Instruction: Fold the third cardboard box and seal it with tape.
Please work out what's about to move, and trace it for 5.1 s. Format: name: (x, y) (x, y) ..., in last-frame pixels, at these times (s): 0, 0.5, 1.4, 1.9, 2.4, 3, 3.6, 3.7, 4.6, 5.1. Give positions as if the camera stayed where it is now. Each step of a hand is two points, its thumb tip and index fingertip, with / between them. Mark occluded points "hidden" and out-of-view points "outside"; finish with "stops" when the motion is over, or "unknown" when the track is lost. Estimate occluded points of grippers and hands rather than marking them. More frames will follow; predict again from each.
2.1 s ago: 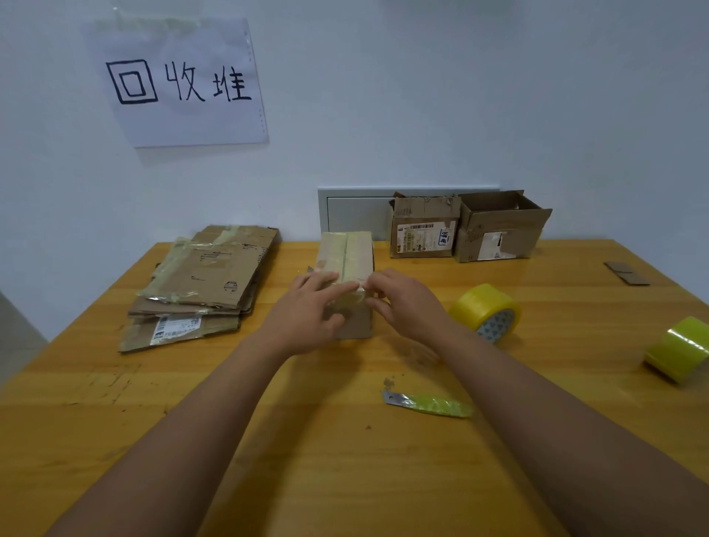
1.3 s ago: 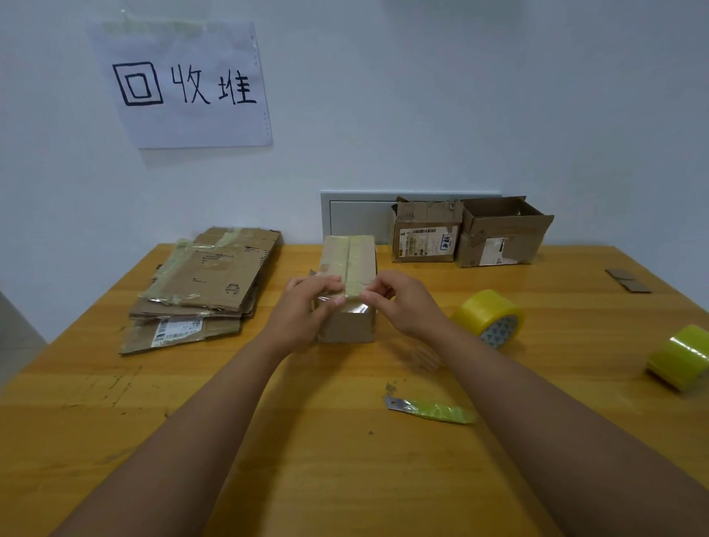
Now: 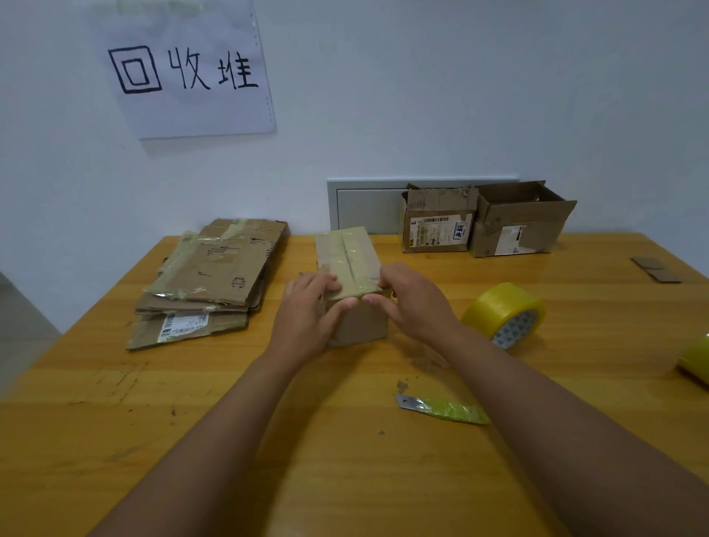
yellowish clear tape roll: (504, 317) (504, 317) (504, 317) (504, 317) (504, 317) (504, 317) (504, 317) (504, 317) (489, 324) (485, 319)
left hand: (349, 300)/(338, 287) (326, 305)/(339, 281) (331, 302)/(340, 282) (347, 323)/(333, 290) (352, 294)/(348, 259) (340, 293)/(346, 280) (325, 294)/(330, 277) (326, 297)/(334, 276) (358, 305)/(350, 282) (415, 351)/(420, 349)
right hand: (365, 297)/(382, 290) (362, 299)/(381, 291) (388, 290)/(382, 291) (392, 254)/(395, 239) (396, 287)/(396, 277) (383, 288)/(376, 273) (405, 297)/(399, 266) (439, 311)/(443, 292) (453, 295)/(473, 299) (453, 299)/(470, 292)

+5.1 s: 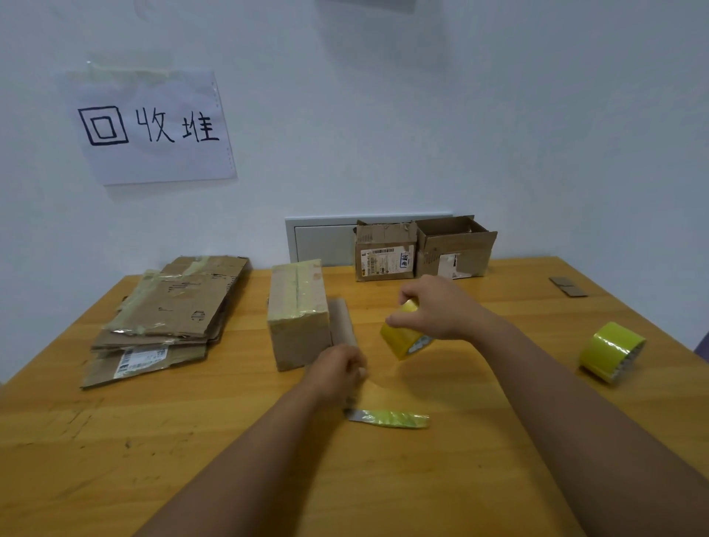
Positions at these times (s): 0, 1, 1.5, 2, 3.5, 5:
small cardboard box with yellow label: (300, 314) (300, 314) (300, 314) (300, 314) (298, 301) (321, 299)
yellowish clear tape roll: (407, 331) (424, 306) (373, 306) (359, 304) (354, 328) (450, 333)
left hand: (362, 368)/(366, 366) (340, 314)/(345, 309) (280, 315)/(285, 313) (262, 306)/(258, 303) (301, 320)/(289, 297) (315, 324)/(320, 305)
right hand: (384, 317)/(399, 311) (406, 293)/(425, 286) (358, 294)/(379, 288) (342, 290)/(363, 285) (334, 306)/(354, 308) (471, 330)/(457, 292)

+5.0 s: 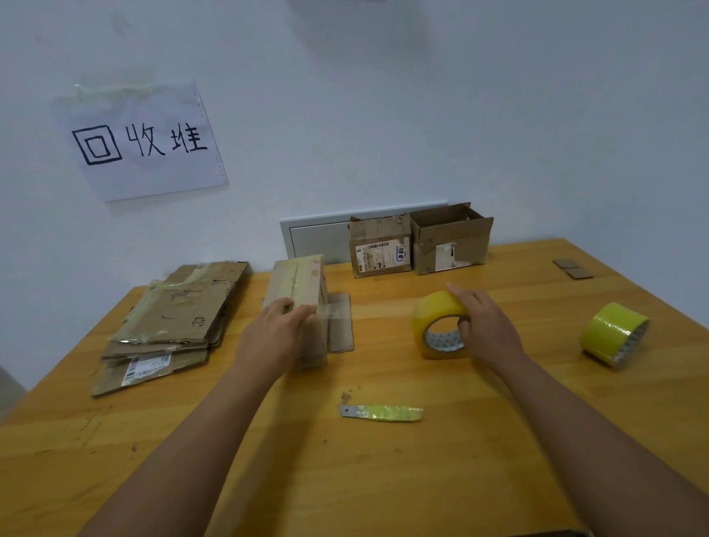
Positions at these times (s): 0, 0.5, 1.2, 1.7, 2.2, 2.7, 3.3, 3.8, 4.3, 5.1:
small cardboard box with yellow label: (301, 299) (298, 304) (290, 304) (282, 300) stops
yellow-green utility knife: (382, 413) (382, 413) (375, 412) (348, 293) (363, 313) (359, 327) (370, 348) (368, 403) (375, 404) (375, 404)
left hand: (305, 323)/(311, 304) (316, 333)/(313, 300) (313, 330)/(315, 300) (319, 324)/(315, 304) (309, 319)/(312, 305) (307, 321)/(311, 303) (308, 320)/(312, 300) (310, 322)/(312, 302) (310, 323)/(312, 304) (303, 320)/(313, 299)
right hand: (465, 320)/(449, 283) (468, 320)/(455, 278) (377, 416)/(386, 410) (344, 287)/(336, 283) (356, 315)/(351, 305) (353, 326)/(347, 319) (357, 343)/(347, 339) (363, 393)/(359, 388) (338, 307)/(341, 310) (344, 312)/(347, 317)

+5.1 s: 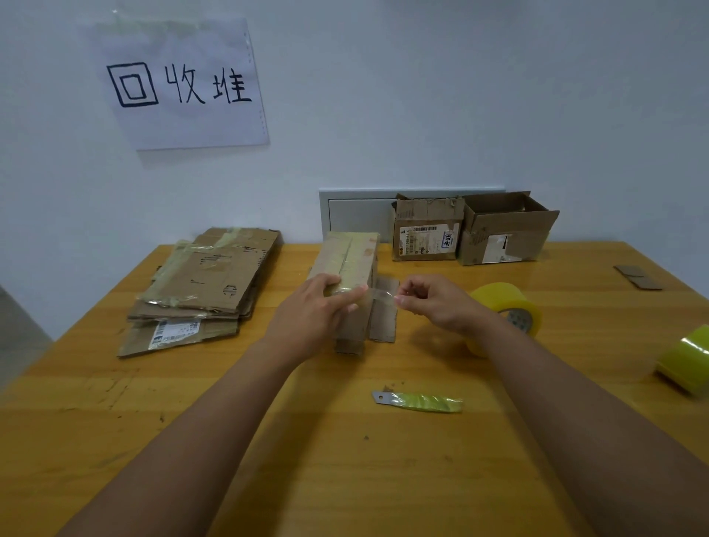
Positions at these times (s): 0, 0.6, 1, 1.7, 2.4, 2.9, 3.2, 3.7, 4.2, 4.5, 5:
small cardboard box with yellow label: (348, 281) (352, 281) (337, 275) (336, 276) (335, 277) (337, 282) (336, 281) (332, 283) (334, 284) (334, 283) (339, 276)
yellowish clear tape roll: (506, 312) (530, 308) (508, 315) (492, 319) stops
left hand: (350, 303)/(362, 281) (357, 304)/(362, 280) (364, 303)/(359, 275) (365, 312)/(360, 273) (358, 312)/(360, 271) (334, 285)/(339, 279) (325, 287)/(335, 279) (320, 282)/(323, 279) (321, 299)/(322, 279) (319, 304)/(325, 278) (360, 293)/(333, 282)
right hand: (395, 300)/(397, 305) (433, 302)/(434, 308) (400, 342)/(408, 345) (380, 356)/(412, 354) (369, 286)/(370, 306) (369, 296)/(370, 305) (370, 295)/(371, 306) (335, 282)/(337, 276) (340, 299)/(341, 281) (353, 297)/(337, 274) (366, 302)/(365, 282)

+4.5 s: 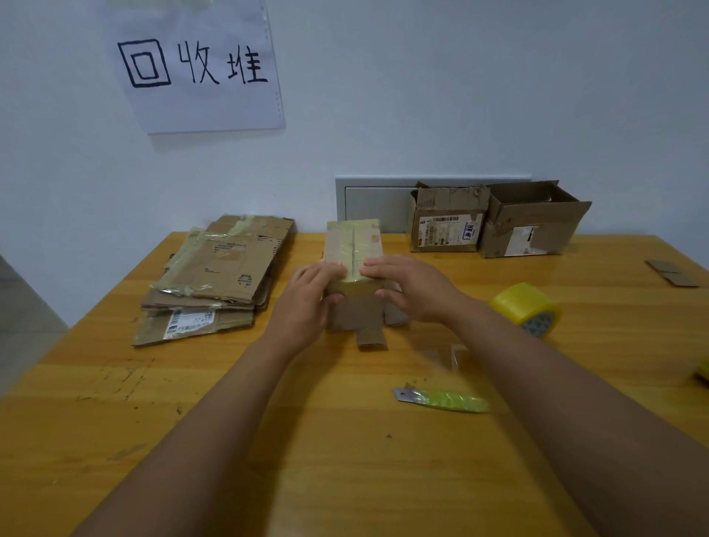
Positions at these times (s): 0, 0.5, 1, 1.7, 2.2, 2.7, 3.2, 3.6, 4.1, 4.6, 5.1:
small cardboard box with yellow label: (354, 275) (355, 268) (352, 266) (357, 269) (357, 289) (356, 290) (356, 284) (354, 288) (352, 288) (368, 264) (367, 249)
left hand: (338, 296)/(344, 269) (382, 286)/(353, 274) (390, 283)/(351, 272) (384, 280)/(343, 263) (341, 299)/(325, 279) (300, 274)/(290, 268) (303, 296)/(297, 282) (306, 299)/(295, 269) (300, 298)/(299, 284) (265, 260)/(308, 266) (305, 256)/(308, 277)
right hand: (374, 290)/(358, 266) (389, 295)/(387, 274) (389, 282)/(386, 282) (398, 284)/(393, 269) (414, 252)/(417, 244) (415, 265)/(416, 293) (418, 280)/(425, 291) (410, 293)/(422, 285) (405, 292)/(416, 268) (439, 299)/(443, 265) (458, 263)/(449, 266)

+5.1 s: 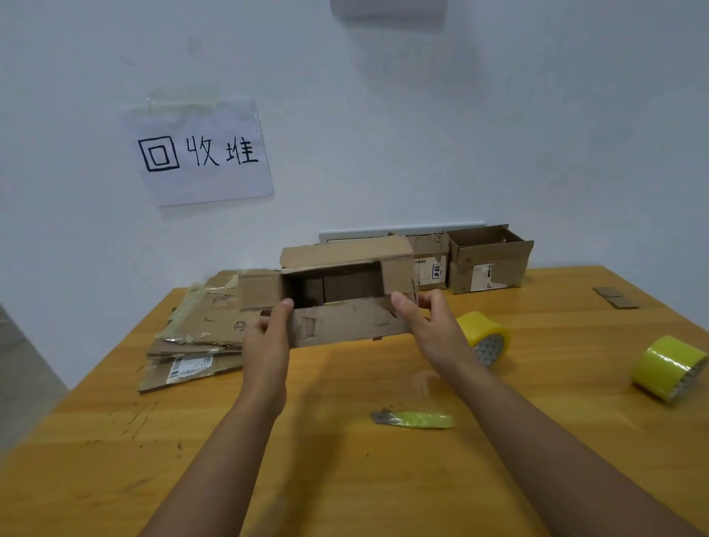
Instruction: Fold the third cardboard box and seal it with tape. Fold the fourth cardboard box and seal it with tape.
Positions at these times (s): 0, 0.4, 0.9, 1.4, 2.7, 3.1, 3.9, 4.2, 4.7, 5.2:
small cardboard box with yellow label: (345, 292) (351, 288) (431, 208) (500, 284) (529, 275) (505, 276) stops
flattened cardboard box with tape strips: (208, 312) (208, 312) (208, 312) (208, 312) (208, 312) (208, 312) (226, 313) (226, 310) (223, 306) (225, 265)
left hand: (286, 299)/(290, 316) (303, 332)/(301, 307) (394, 219)/(384, 216) (465, 266)/(474, 266) (396, 293)/(388, 276) (255, 363)/(245, 347) (228, 349)/(225, 337) (235, 342)/(230, 323) (229, 337)/(221, 325) (194, 300)/(197, 282)
right hand: (401, 296)/(404, 300) (397, 305)/(397, 302) (533, 191)/(486, 205) (597, 248)/(556, 255) (460, 250)/(473, 215) (290, 357)/(295, 312) (254, 401)/(267, 370) stops

